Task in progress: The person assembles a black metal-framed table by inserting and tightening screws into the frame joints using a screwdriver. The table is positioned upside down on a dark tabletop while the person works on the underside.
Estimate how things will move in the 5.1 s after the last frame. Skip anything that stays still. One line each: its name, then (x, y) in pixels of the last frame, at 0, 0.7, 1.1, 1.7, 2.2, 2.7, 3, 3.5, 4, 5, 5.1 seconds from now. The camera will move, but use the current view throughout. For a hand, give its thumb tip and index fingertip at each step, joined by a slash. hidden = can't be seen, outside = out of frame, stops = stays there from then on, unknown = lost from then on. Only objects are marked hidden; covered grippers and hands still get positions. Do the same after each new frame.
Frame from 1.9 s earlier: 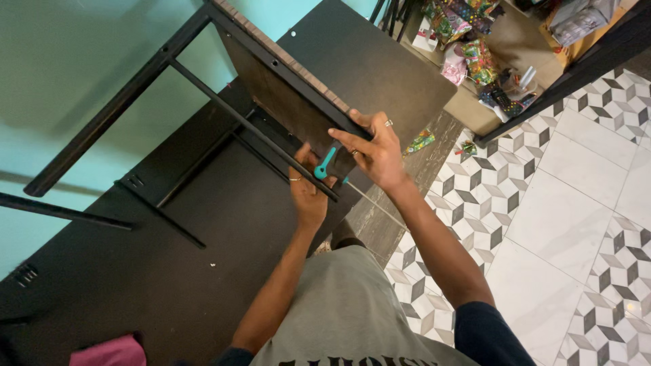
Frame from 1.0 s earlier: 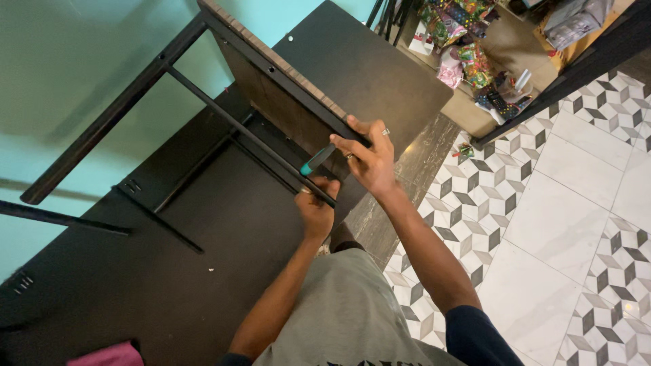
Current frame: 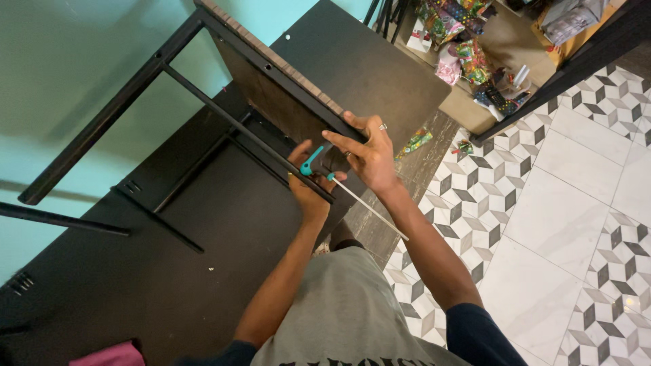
left hand: (342, 171)/(310, 149) (331, 164)/(320, 170) (315, 166)/(300, 167) (325, 188)/(324, 189) (329, 164)/(315, 144) (328, 158)/(323, 162) (328, 170)/(306, 173) (320, 169)/(313, 170) (316, 183)/(319, 174) (332, 167)/(323, 166) (330, 167)/(314, 168)

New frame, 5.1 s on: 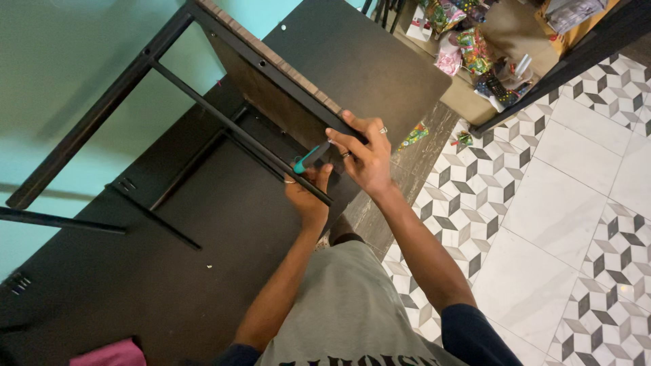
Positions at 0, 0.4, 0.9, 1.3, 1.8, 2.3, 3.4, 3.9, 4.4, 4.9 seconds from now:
teal and black T-handle hex screwdriver: (310, 159) (313, 161) (315, 160) (319, 170) (304, 159) (308, 163) (315, 168) (310, 162) (312, 164) (319, 170)
left hand: (330, 166)/(314, 167) (305, 177)/(307, 166) (304, 162)/(291, 141) (324, 165)/(319, 141) (325, 153)/(317, 154) (308, 175)/(298, 173) (319, 163)/(312, 147) (330, 175)/(322, 184) (297, 178)/(304, 174) (339, 181)/(315, 154)

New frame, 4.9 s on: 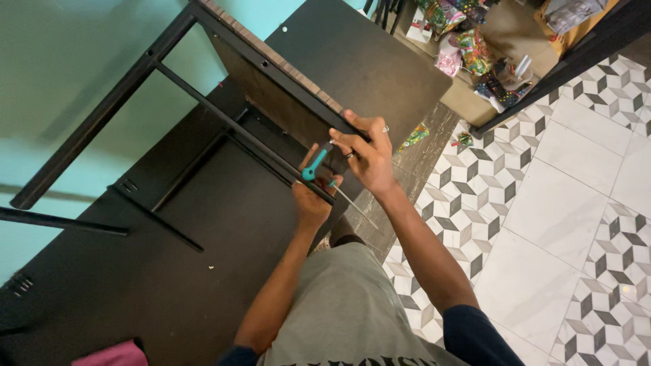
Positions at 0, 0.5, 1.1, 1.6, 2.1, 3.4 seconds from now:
teal and black T-handle hex screwdriver: (320, 168) (317, 167) (307, 158) (308, 165) (297, 179) (336, 179)
left hand: (340, 178)/(317, 152) (328, 160)/(317, 148) (322, 165)/(300, 168) (314, 168)/(310, 168) (308, 174)/(304, 169) (340, 182)/(338, 180)
right hand: (336, 141)/(335, 132) (336, 143)/(335, 132) (334, 144)/(330, 130) (332, 148)/(333, 127) (344, 146)/(378, 120) (353, 154)/(345, 152)

